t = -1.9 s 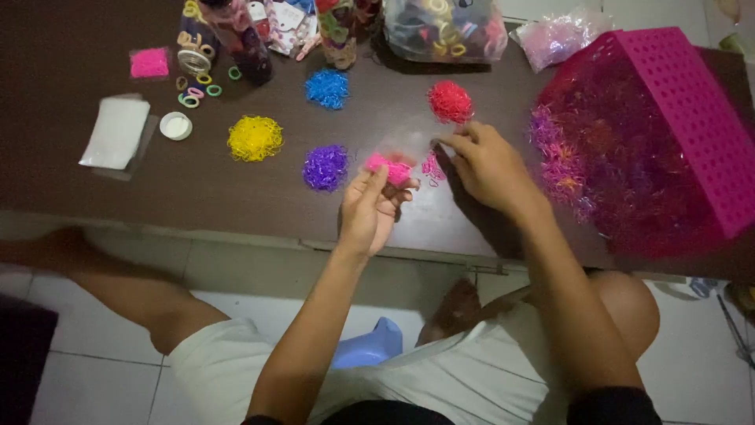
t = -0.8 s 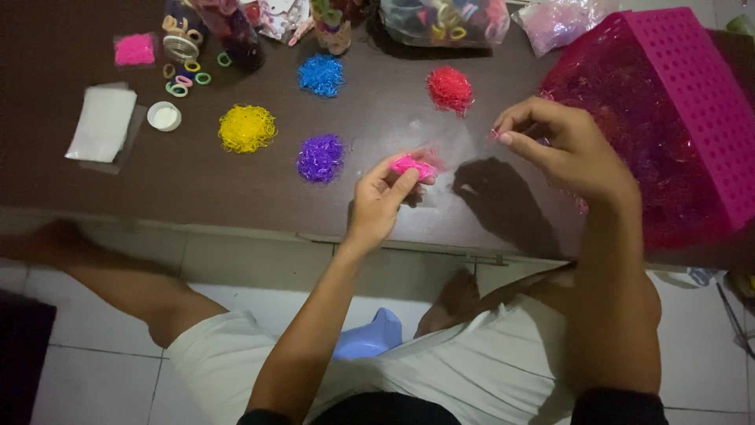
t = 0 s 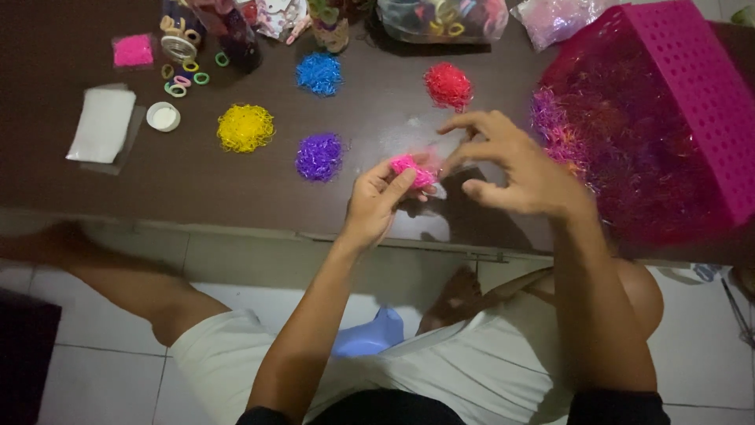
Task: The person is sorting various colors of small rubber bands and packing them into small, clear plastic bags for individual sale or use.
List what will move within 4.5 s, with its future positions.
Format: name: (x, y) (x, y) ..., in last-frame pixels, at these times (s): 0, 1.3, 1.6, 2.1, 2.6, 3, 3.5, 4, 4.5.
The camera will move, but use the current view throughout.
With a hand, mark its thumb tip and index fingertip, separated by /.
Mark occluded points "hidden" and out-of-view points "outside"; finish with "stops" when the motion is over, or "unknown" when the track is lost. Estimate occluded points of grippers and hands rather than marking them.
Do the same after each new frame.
small clear bag of pink rubber bands: (414, 170) (419, 178) (419, 178) (418, 179) (415, 177) (415, 176) (380, 152) stops
left hand: (416, 167)/(424, 153) (427, 179)/(435, 166) (425, 183)/(435, 165) (429, 187)/(439, 165) (425, 183)/(434, 161) (421, 180)/(429, 160) (375, 151)/(380, 130) (374, 153)/(381, 133) (377, 155)/(385, 136)
right hand: (458, 190)/(444, 176) (485, 229)/(433, 177) (485, 235)/(429, 188) (491, 235)/(431, 174) (481, 236)/(425, 189) (482, 233)/(427, 186) (468, 163)/(464, 139) (444, 158)/(448, 151) (456, 152)/(452, 145)

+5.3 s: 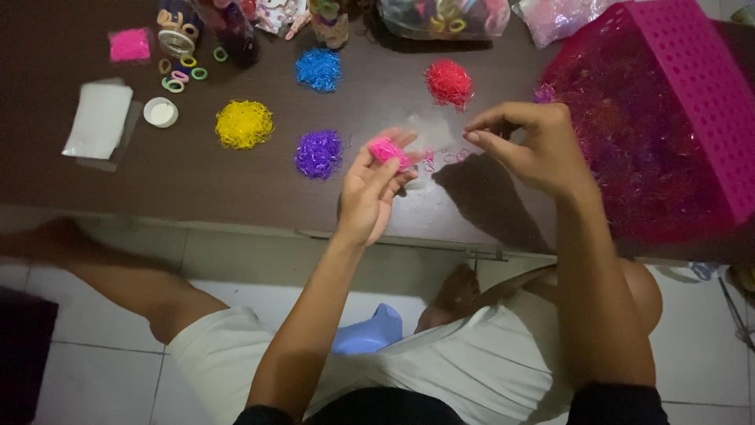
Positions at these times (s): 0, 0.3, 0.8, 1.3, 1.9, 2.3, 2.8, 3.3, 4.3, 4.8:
small clear bag of pink rubber bands: (392, 151) (401, 155) (405, 162) (404, 166) (393, 156) (391, 157) (379, 154) (381, 155) (398, 161) (404, 163)
left hand: (397, 159)/(396, 131) (407, 166)/(404, 137) (403, 166)/(407, 140) (406, 162)/(416, 149) (386, 152)/(397, 135) (384, 151)/(395, 135) (371, 147)/(383, 128) (373, 149)/(384, 129) (391, 158)/(399, 140) (399, 162)/(409, 143)
right hand: (467, 137)/(464, 128) (455, 144)/(455, 132) (449, 139)/(452, 189) (436, 153)/(411, 147) (494, 133)/(488, 118) (446, 173)/(447, 167) (461, 163)/(459, 153) (463, 156)/(466, 147) (462, 129)/(453, 131) (450, 195)/(418, 172)

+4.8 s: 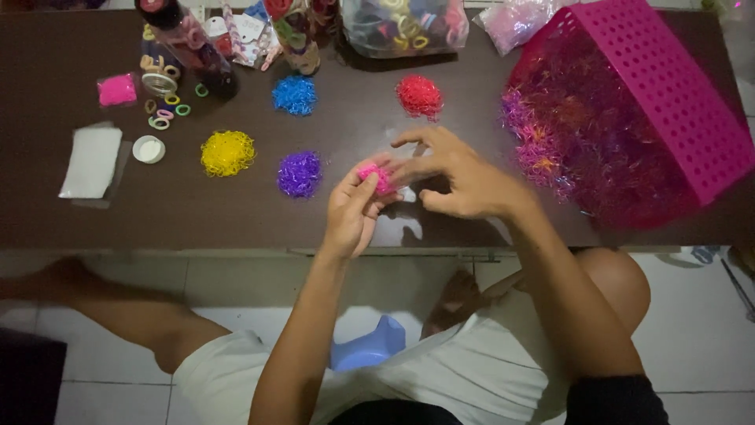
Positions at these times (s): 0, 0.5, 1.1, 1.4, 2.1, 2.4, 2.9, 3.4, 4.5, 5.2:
small clear bag of pink rubber bands: (377, 176) (381, 177) (391, 178) (390, 177) (387, 179) (387, 178) (391, 179) (391, 180) (369, 165) (423, 167)
left hand: (374, 175)/(383, 156) (383, 178)/(389, 158) (393, 185)/(395, 163) (390, 182)/(393, 161) (388, 179)/(393, 161) (387, 177)/(392, 160) (391, 184)/(393, 164) (394, 185)/(397, 166) (366, 172)/(364, 150) (427, 176)/(431, 152)
right hand: (421, 202)/(390, 183) (415, 174)/(393, 185) (414, 184)/(400, 180) (418, 184)/(403, 187) (411, 196)/(389, 172) (429, 217)/(394, 161) (454, 230)/(402, 192) (446, 222)/(398, 171) (423, 150)/(428, 147) (464, 150)/(464, 138)

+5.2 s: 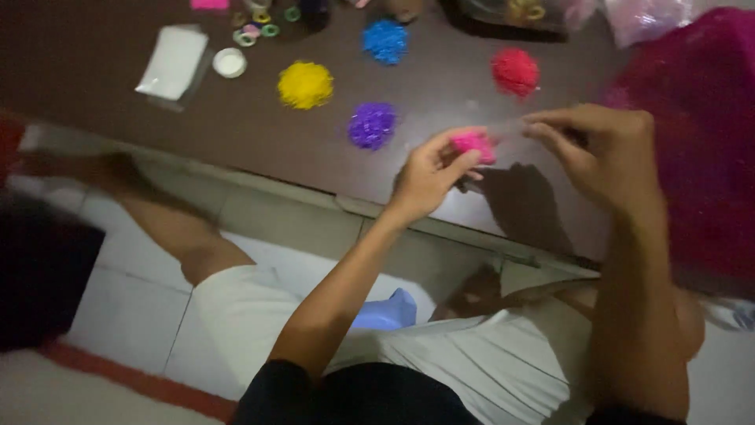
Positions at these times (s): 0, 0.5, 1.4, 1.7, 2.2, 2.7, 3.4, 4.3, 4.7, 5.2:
small clear bag of pink rubber bands: (477, 145) (556, 123) (453, 158) (456, 146) (452, 139) (431, 111) (433, 109) (433, 113) (442, 116) (451, 127)
loose pink rubber bands: (450, 144) (450, 144) (450, 144) (450, 144) (450, 144) (450, 144) (450, 144) (452, 147) (494, 126) (512, 119)
left hand: (478, 155)/(485, 132) (556, 131)/(565, 104) (460, 160)/(462, 142) (457, 156)/(461, 141) (456, 153)/(462, 138) (437, 115)/(438, 93) (427, 115)/(430, 98) (430, 115)/(435, 99) (439, 122)/(442, 98) (449, 137)/(453, 112)
right hand: (525, 133)/(527, 121) (601, 149)/(589, 139) (492, 152)/(481, 191) (488, 122)/(469, 146) (462, 146)/(459, 153) (449, 68)/(445, 87) (459, 149)/(457, 125) (461, 142)/(470, 130) (490, 125)/(495, 116) (507, 115)/(518, 109)

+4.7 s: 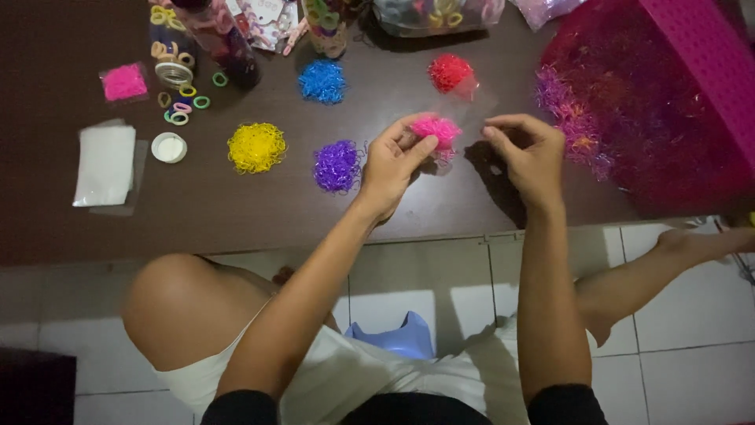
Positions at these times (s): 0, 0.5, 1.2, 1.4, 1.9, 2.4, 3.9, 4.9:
small clear bag of pink rubber bands: (438, 131) (448, 140) (452, 145) (451, 149) (449, 149) (448, 148) (428, 125) (430, 125)
loose pink rubber bands: (485, 128) (512, 122) hidden hidden hidden hidden hidden hidden
left hand: (437, 139)/(433, 112) (449, 150)/(446, 124) (452, 158)/(450, 124) (455, 162)/(455, 131) (455, 161)/(456, 134) (454, 161)/(456, 135) (427, 131)/(425, 116) (427, 131)/(425, 114)
right hand: (484, 128)/(487, 119) (509, 121)/(522, 114) (515, 126)/(500, 167) (494, 130)/(469, 152) (488, 131)/(480, 178) (490, 138)/(462, 149) (468, 148)/(469, 144) (465, 145)/(465, 140)

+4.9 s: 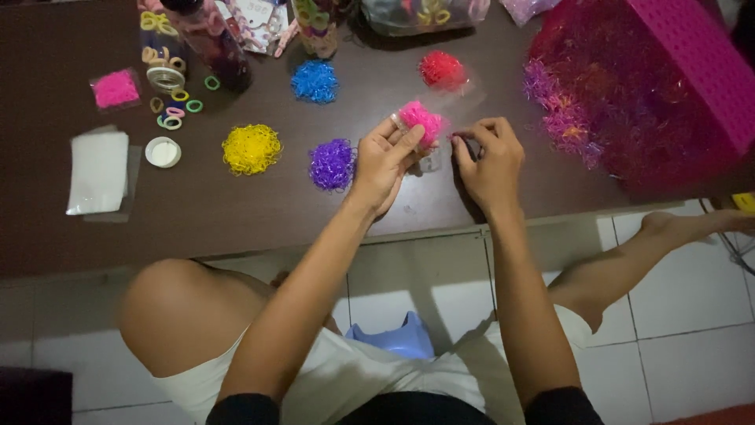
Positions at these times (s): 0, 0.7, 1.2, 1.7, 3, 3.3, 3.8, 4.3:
right hand: (458, 140)/(459, 135) (469, 147)/(468, 148) (492, 148)/(486, 143) (477, 151)/(474, 149) (462, 175)/(470, 164) (459, 168)/(463, 164) (495, 110)/(489, 102) (490, 117)/(482, 112)

